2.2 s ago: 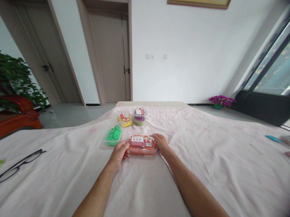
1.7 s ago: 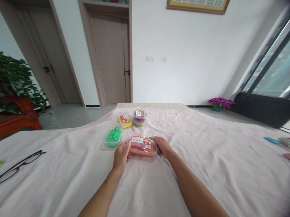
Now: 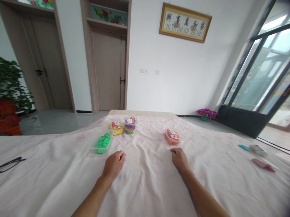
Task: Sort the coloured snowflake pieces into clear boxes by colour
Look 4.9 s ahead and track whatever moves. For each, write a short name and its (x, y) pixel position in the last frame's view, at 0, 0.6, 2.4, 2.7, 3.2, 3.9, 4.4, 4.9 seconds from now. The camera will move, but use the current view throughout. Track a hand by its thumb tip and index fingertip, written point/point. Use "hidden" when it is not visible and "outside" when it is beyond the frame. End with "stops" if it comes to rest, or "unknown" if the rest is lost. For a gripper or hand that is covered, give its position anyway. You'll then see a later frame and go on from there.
clear box of orange pieces: (172, 137) (172, 137) hidden (174, 139) (176, 137) (179, 139) stops
clear box of purple pieces: (130, 123) (130, 123) (130, 123) (130, 123) (130, 123) (131, 122) (161, 129) (174, 131)

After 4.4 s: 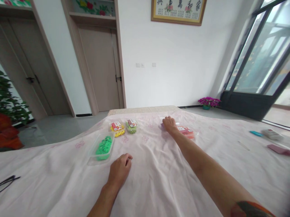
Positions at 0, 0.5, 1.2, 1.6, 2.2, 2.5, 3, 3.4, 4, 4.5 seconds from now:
clear box of purple pieces: (165, 125) (180, 126) stops
clear box of mint green pieces: (103, 148) (103, 148) (103, 149) (118, 152) (153, 134) (157, 131) (160, 128) stops
left hand: (128, 161)/(131, 160) (128, 161)/(132, 160) (111, 151)/(98, 146) (120, 159)/(113, 149) (149, 136)/(146, 129) (154, 131)/(151, 126) (137, 128)/(134, 120) (125, 131)/(120, 127) (118, 134)/(117, 130) (123, 134)/(121, 132)
right hand: (163, 123)/(163, 123) (169, 125)/(169, 125) (162, 146)/(160, 145) (163, 146)/(161, 146) (165, 147)/(160, 144) (161, 149)/(159, 151) stops

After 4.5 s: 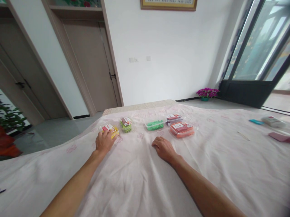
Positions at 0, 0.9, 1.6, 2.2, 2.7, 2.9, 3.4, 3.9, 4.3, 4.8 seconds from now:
clear box of orange pieces: (182, 130) (182, 130) (180, 130) (178, 128) stops
clear box of yellow pieces: (110, 131) hidden (152, 139) (159, 136) stops
clear box for lime green pieces: (126, 125) (126, 125) (126, 125) (126, 125) (128, 123) (128, 124) (135, 133) stops
clear lid with label: (126, 121) (126, 121) (126, 121) (126, 121) (128, 120) (128, 121) (135, 129) stops
bunch of lime green snowflake pieces: (126, 127) (126, 127) (126, 127) (126, 127) (127, 125) (127, 125) (135, 136) (135, 136) (132, 133) (132, 135)
right hand: (156, 146)/(152, 147) (156, 146)/(153, 148) (186, 129)/(192, 124) (183, 129)/(188, 125) (185, 130)/(188, 125) (185, 130)/(188, 125) (185, 129)/(188, 125) (182, 129)/(186, 125) (181, 130)/(184, 124) (181, 129)/(186, 125)

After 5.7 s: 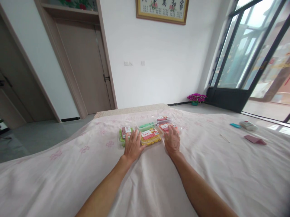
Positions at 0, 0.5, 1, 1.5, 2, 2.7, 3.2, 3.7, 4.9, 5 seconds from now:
left hand: (145, 144)/(141, 133) (141, 144)/(141, 136) (141, 144)/(141, 136) (141, 143)/(141, 135) (140, 143)/(139, 134) (112, 161)/(118, 155) (65, 182)/(71, 170) (62, 183)/(68, 172) stops
right hand: (166, 132)/(168, 126) (151, 123)/(152, 123) (149, 123)/(151, 123) (158, 119)/(159, 121) (157, 136)/(153, 132) (150, 156)/(147, 156) (149, 173)/(147, 159) stops

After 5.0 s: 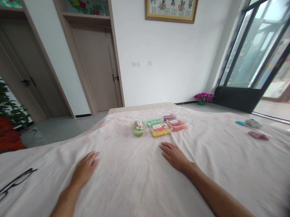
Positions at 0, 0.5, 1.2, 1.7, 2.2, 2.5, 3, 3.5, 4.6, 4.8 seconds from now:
clear box for lime green pieces: (139, 128) (139, 128) (139, 128) (138, 127) (126, 142) (126, 144) (127, 145) (128, 143) (131, 144) (132, 145)
clear lid with label: (139, 125) (139, 125) (139, 125) (138, 124) (126, 138) (126, 139) (127, 140) (128, 138) (133, 142) (134, 142)
bunch of lime green snowflake pieces: (139, 130) (139, 130) (139, 130) (137, 130) (125, 144) (126, 146) (127, 147) (128, 147) (131, 145) (133, 146)
left hand: (96, 159)/(98, 153) (96, 159)/(98, 153) (111, 149)/(111, 146) (118, 151)/(119, 146) (112, 145)/(113, 140) (108, 142)/(113, 140) (115, 143)/(116, 144) (128, 150)/(121, 136) (131, 149)/(131, 138) (131, 150)/(133, 138)

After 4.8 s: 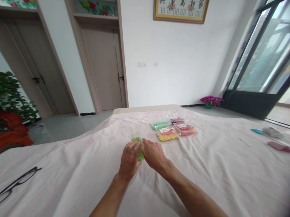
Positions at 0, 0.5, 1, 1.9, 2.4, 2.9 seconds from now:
clear box for lime green pieces: (138, 149) (139, 149) (137, 151) (128, 145) (130, 145) (127, 146)
clear lid with label: (141, 146) (142, 147) (142, 150) (142, 140) (154, 135) (152, 134)
bunch of lime green snowflake pieces: (139, 150) (140, 150) (138, 151) (129, 145) (130, 144) (128, 146)
left hand: (138, 155)/(141, 143) (139, 154)/(143, 142) (135, 157)/(136, 143) (132, 152)/(117, 139) (121, 144)/(118, 140) (121, 144)/(116, 140)
right hand: (143, 146)/(141, 146) (144, 142)/(147, 145) (144, 143)/(149, 149) (150, 147)/(145, 143) (155, 140)/(154, 140) (154, 142)/(154, 144)

